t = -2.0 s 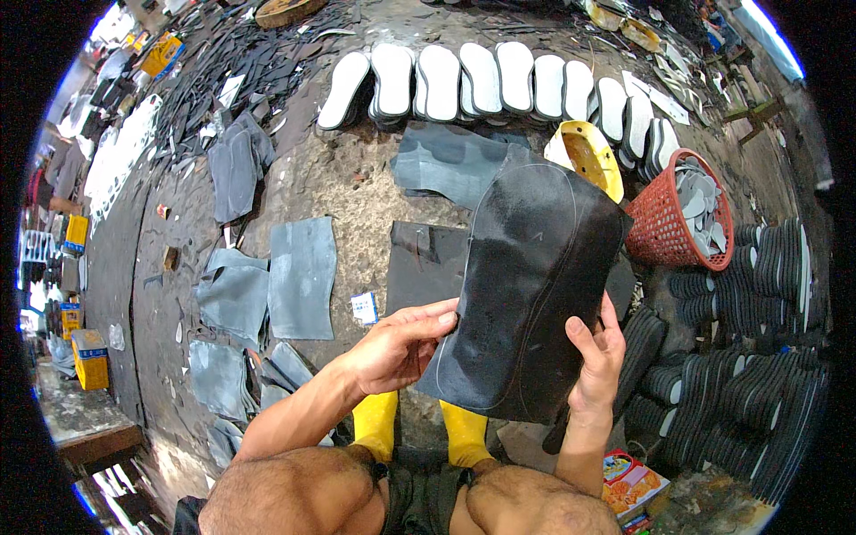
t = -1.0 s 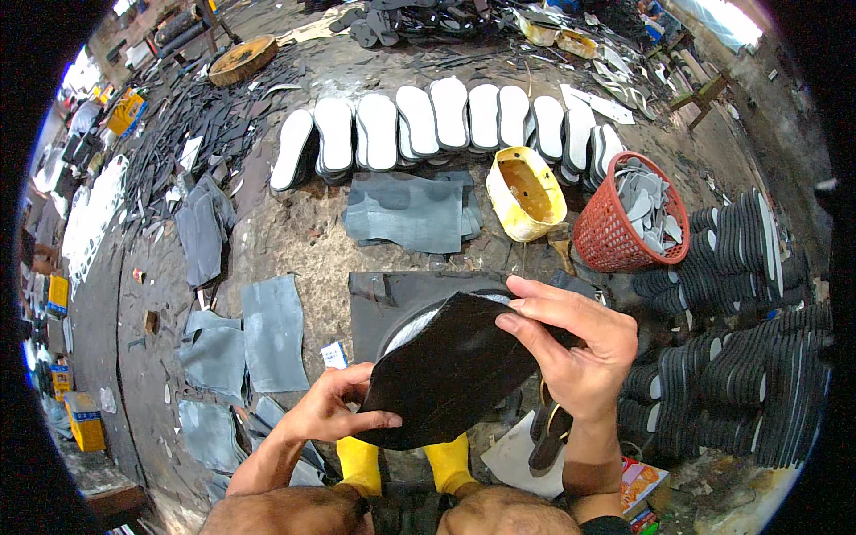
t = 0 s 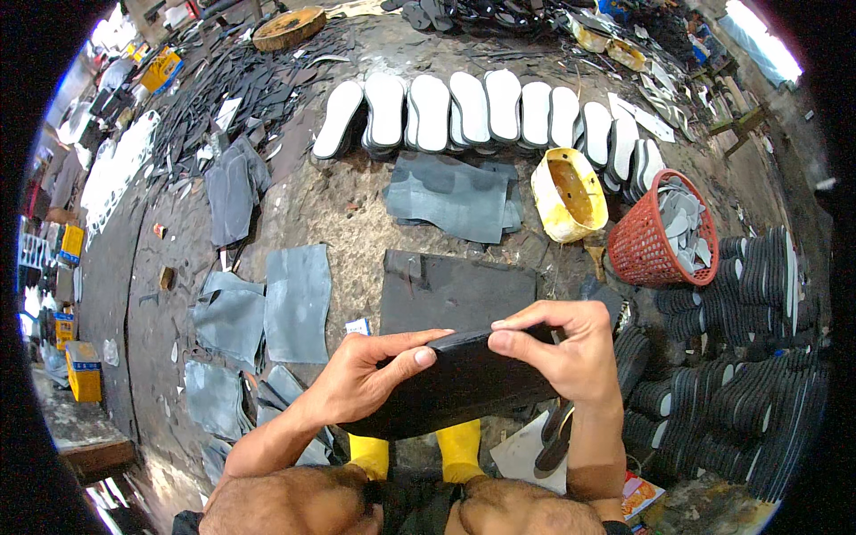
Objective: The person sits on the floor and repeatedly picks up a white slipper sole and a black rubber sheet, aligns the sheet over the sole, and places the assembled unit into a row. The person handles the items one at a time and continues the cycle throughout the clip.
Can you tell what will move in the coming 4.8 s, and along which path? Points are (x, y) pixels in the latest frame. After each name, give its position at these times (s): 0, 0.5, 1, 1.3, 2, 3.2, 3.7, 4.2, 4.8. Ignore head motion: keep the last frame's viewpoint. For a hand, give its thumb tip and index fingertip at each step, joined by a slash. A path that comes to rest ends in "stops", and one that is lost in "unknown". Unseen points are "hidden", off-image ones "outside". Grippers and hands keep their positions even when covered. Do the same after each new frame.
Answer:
black rubber sheet with two soles attached: (455, 381) (449, 346) (436, 328) (450, 324) (451, 326) (479, 228) (478, 227) (459, 243) (241, 190)
left hand: (433, 361)/(442, 336) (415, 335)/(412, 302) (412, 426)/(413, 410) (401, 397)/(401, 358) (399, 345)/(394, 336) (410, 323)/(402, 303) (401, 320)/(386, 291) (423, 339)/(419, 304) (230, 253)/(230, 261)
right hand: (493, 341)/(497, 326) (496, 349)/(519, 293) (420, 290)/(423, 254) (416, 380)/(411, 343) (514, 341)/(519, 340) (466, 331)/(490, 299) (469, 329)/(478, 296) (466, 324)/(481, 298) (467, 338)/(472, 319)

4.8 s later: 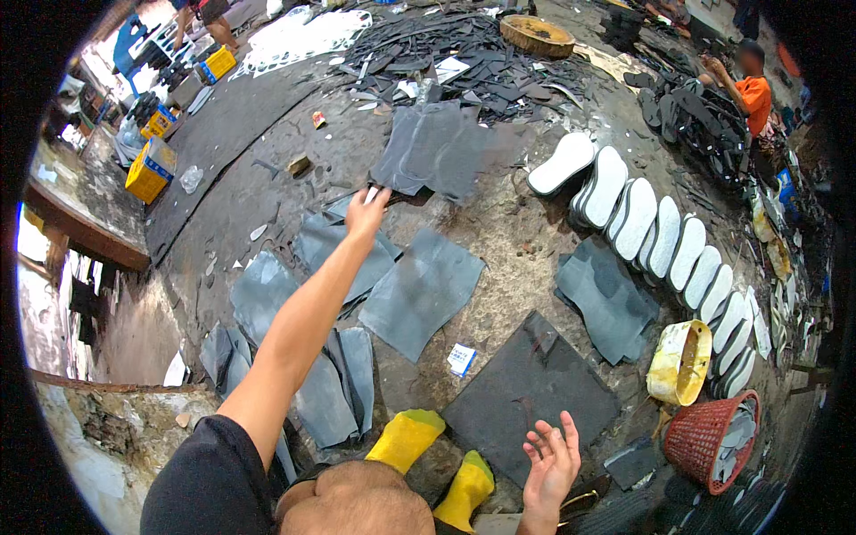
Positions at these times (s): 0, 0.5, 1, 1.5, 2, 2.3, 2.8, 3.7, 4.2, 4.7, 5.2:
rectangular grey-black rubber sheet: (421, 292) (421, 292) (428, 294) (525, 389) (516, 410) (516, 410) (516, 410) (516, 410) (516, 410) (544, 405) (551, 416)
white slipper sole with dark underside: (738, 374) (738, 374) (738, 374) (738, 374) (738, 374) (738, 374) (745, 370) (603, 370) (590, 421) (621, 422) (589, 421)
left hand: (393, 200)/(385, 206) (393, 289)/(384, 260) (411, 311)/(412, 308) (465, 364)/(467, 349) (435, 383)/(437, 361) (390, 390)/(393, 369) (391, 409)/(392, 383) (514, 361)/(510, 331) (517, 377)/(523, 359) (488, 392)/(489, 383) (501, 366)/(496, 366)
right hand: (558, 431)/(565, 415) (537, 417)/(543, 401) (465, 411)/(463, 400) (563, 427)/(594, 401) (699, 375)/(705, 369) (726, 367)/(737, 383) (731, 374)/(726, 395) (654, 389)/(654, 364) (649, 440)/(651, 425) (648, 464)/(655, 456) (616, 448)/(630, 440)

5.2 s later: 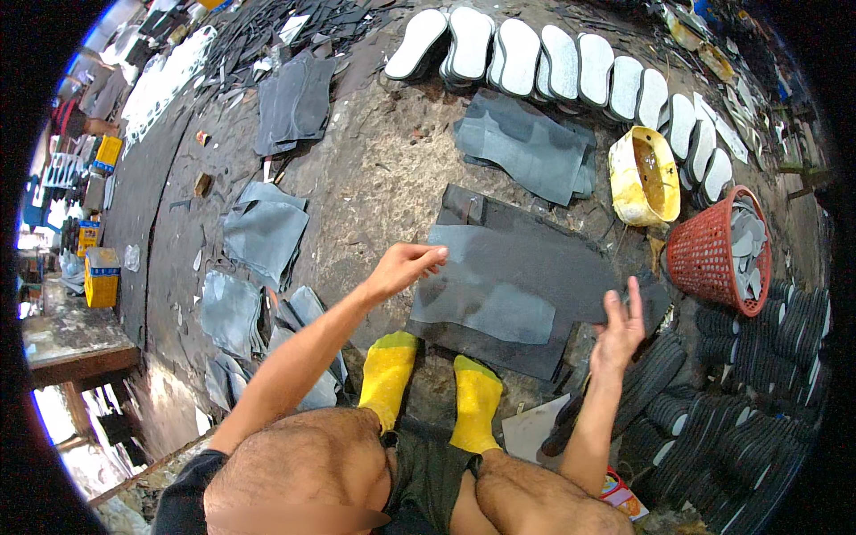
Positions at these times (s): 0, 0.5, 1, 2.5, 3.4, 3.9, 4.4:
rectangular grey-black rubber sheet: (488, 292) (488, 292) (488, 292) (536, 283) (516, 313) (510, 334) (506, 324)
white slipper sole with dark underside: (562, 274) (485, 310) (484, 310) (521, 247) (504, 292) (524, 282) (496, 296)
left hand: (442, 256)/(442, 260) (420, 299)/(418, 293) (418, 299)/(414, 292) (481, 320)/(496, 280) (475, 365)/(494, 321) (467, 368)/(486, 334) (470, 355)/(483, 293)
right hand: (611, 295)/(624, 281) (540, 322)/(554, 305) (537, 322)/(552, 307) (570, 316)/(578, 302) (559, 281)/(589, 246) (572, 297)/(597, 291) (577, 302)/(602, 289)

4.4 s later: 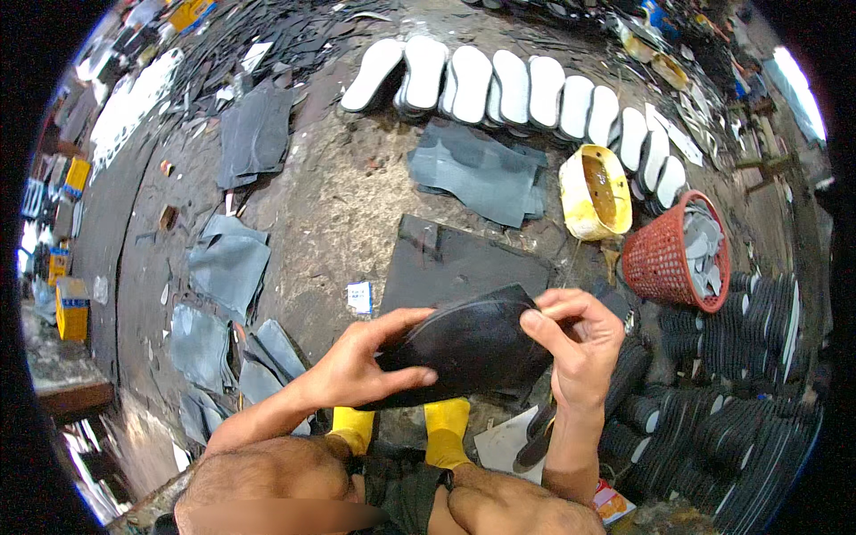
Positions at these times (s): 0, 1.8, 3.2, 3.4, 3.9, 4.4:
rectangular grey-black rubber sheet: (461, 348) (420, 283) (423, 293) (447, 282) (452, 311) (458, 313)
white slipper sole with dark underside: (448, 324) (387, 271) (403, 260) (420, 277) (450, 284) (451, 279)
white slipper sole with dark underside: (546, 91) (546, 91) (546, 91) (550, 88) (579, 77) (623, 182)
left hand: (432, 378)/(440, 320) (400, 315)/(395, 272) (403, 308)/(396, 266) (421, 321)/(441, 284) (428, 345)/(442, 315) (434, 355)/(440, 319)
right hand: (529, 321)/(551, 308) (478, 326)/(505, 284) (530, 115)/(565, 109) (537, 106)/(551, 114) (585, 84)/(570, 93) (620, 226)/(604, 186)

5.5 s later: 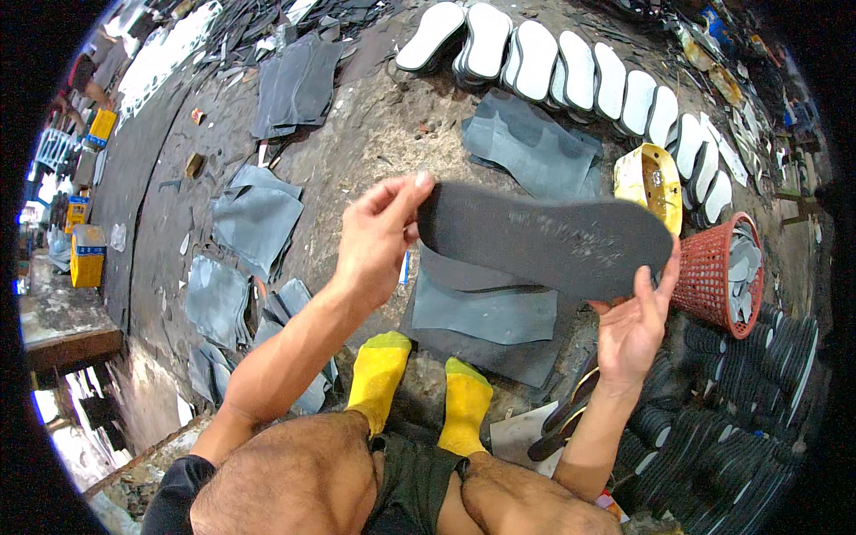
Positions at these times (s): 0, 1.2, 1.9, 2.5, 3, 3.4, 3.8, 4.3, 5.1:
rectangular grey-black rubber sheet: (484, 305) (484, 305) (492, 289) (558, 293) (611, 277) (566, 293) (536, 350) (527, 357) (522, 300)
white slipper sole with dark underside: (475, 276) (475, 276) (494, 263) hidden hidden hidden hidden hidden hidden
white slipper sole with dark underside: (546, 241) (490, 314) (495, 315) (521, 285) (559, 238) (512, 255) (538, 265) (525, 294) (492, 321)
left hand: (427, 193)/(429, 186) (416, 306)/(413, 299) (465, 335)/(480, 312) (471, 255)/(509, 281) (492, 289)/(515, 283) (503, 327)/(513, 277) (471, 363)/(487, 315) (452, 376)/(470, 340) (426, 360)/(431, 337)
right hand: (650, 275)/(658, 239) (545, 319)/(561, 302) (550, 319)/(572, 303) (557, 354)/(573, 309) (615, 321)/(644, 272) (592, 329)/(627, 280) (606, 295)/(629, 290) (592, 308)/(611, 298) (444, 287)/(456, 237)

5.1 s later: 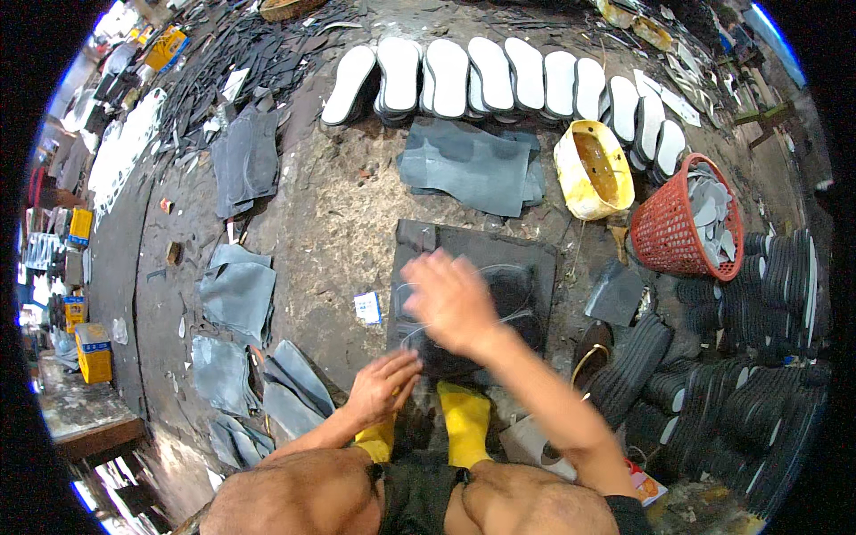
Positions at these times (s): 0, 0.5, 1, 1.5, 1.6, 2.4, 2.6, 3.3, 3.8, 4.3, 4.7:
rectangular grey-black rubber sheet: (488, 310) (464, 320) (457, 303) (273, 143) (256, 164) stops
wavy-edged grey-black rubber sheet: (465, 166) (465, 166) (465, 166) (465, 166) (465, 166) (465, 166) (465, 166) (465, 166) (465, 166) (467, 151) (465, 92)
thin dark rubber strip: hidden hidden hidden (464, 317) (462, 318) (321, 279) (321, 279) (321, 279) (321, 279) hidden hidden
left hand: (418, 388)/(418, 365) (427, 374)/(419, 334) (389, 307)/(396, 306) (245, 205)/(258, 206) (296, 229)/(301, 224) (351, 386)/(348, 373) (328, 402)/(324, 392) (375, 374)/(375, 360) (425, 229)/(426, 212) (433, 140)/(437, 126) (443, 65)/(451, 60)
right hand: (411, 317)/(410, 269) (502, 307)/(523, 275) (532, 301)/(537, 287) (477, 330)/(488, 322) (473, 341)/(479, 338) (411, 256)/(401, 249) (436, 255)/(427, 248) (395, 229)/(398, 212) (467, 205)/(470, 191) (503, 170)/(503, 155) (523, 164)/(548, 134)

